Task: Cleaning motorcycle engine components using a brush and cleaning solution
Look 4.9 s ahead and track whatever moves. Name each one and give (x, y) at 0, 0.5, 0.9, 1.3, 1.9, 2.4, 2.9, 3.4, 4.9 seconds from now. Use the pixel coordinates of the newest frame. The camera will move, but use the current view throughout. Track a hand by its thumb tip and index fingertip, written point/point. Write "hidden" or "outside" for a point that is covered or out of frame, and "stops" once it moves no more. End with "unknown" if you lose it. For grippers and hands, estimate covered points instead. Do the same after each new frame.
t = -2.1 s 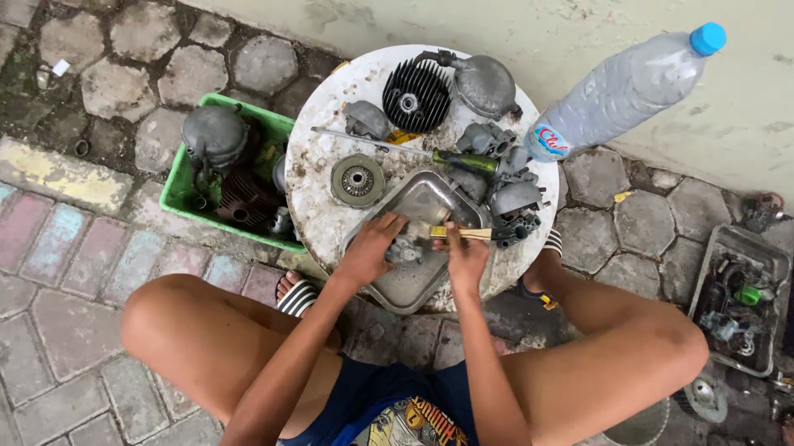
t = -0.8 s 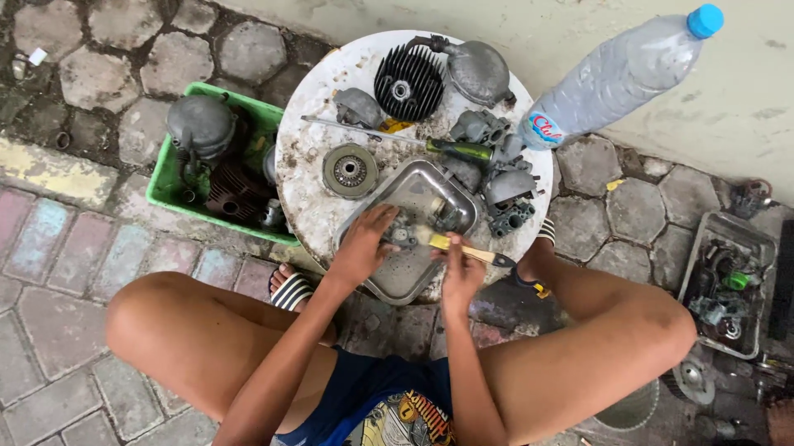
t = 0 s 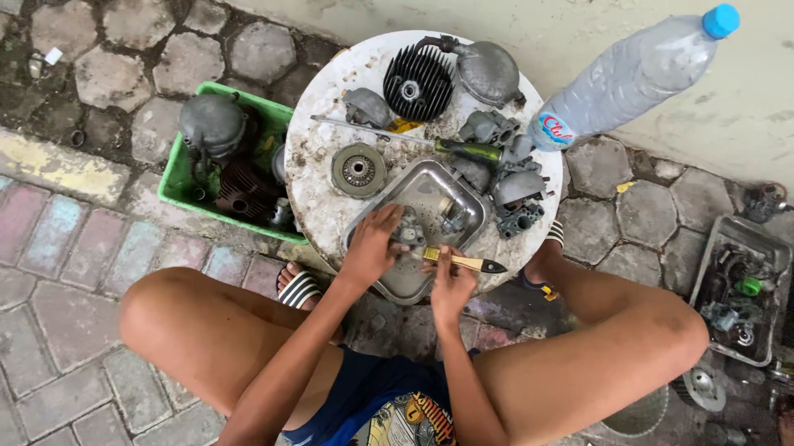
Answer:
left hand: (405, 244)/(404, 208) (408, 244)/(396, 209) (418, 243)/(401, 201) (418, 249)/(418, 209) (420, 231)/(397, 206) (403, 225)/(398, 202) (398, 255)/(406, 210) (390, 252)/(401, 213) (415, 262)/(396, 217)
right hand: (447, 254)/(442, 252) (440, 250)/(438, 245) (464, 251)/(458, 246) (449, 249)/(445, 246) (429, 256)/(428, 253) (430, 253)/(426, 245) (442, 254)/(443, 249) (441, 251)/(440, 245) (459, 244)/(452, 237)

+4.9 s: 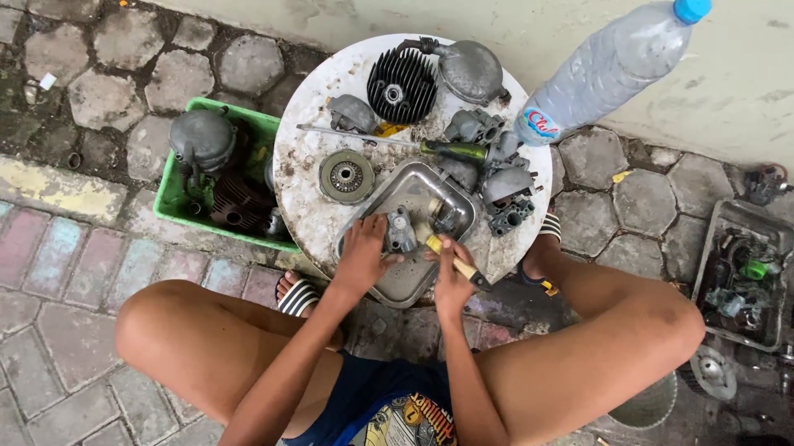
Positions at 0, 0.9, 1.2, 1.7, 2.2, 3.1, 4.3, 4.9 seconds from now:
wooden-handled paintbrush: (453, 258) (427, 280) (431, 281) (437, 273) (445, 274) (445, 263) (458, 258) (450, 262)
small grey metal carburetor body: (398, 232) (403, 224) (402, 223) (403, 227) (401, 226) (400, 230) (390, 234) (381, 243)
left hand: (407, 264)/(385, 221) (393, 241)/(385, 209) (394, 243)/(385, 210) (394, 243)/(386, 209) (382, 247)/(385, 210) (394, 246)/(395, 199) (398, 256)/(393, 205) (384, 270)/(377, 224)
right hand: (449, 245)/(442, 238) (421, 262)/(418, 254) (425, 263)/(421, 256) (427, 259)/(422, 257) (440, 257)/(435, 248) (436, 250)/(432, 242) (450, 245)/(445, 238) (444, 250)/(446, 241)

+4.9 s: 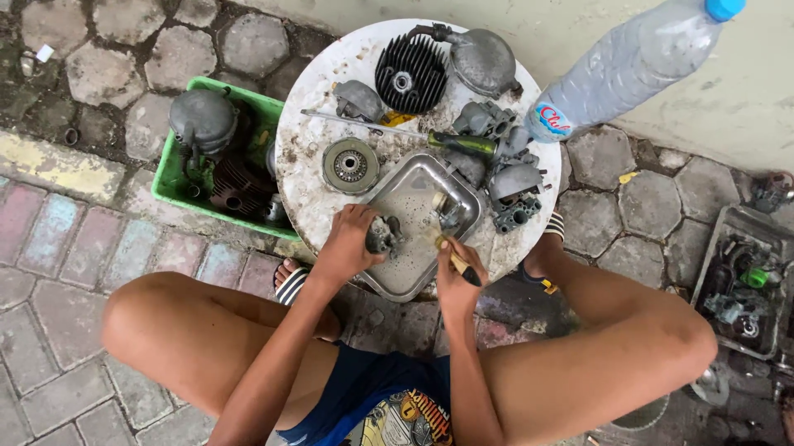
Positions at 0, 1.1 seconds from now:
left hand: (386, 264)/(380, 217) (417, 251)/(399, 219)
right hand: (448, 245)/(450, 236) (440, 235)/(440, 222)

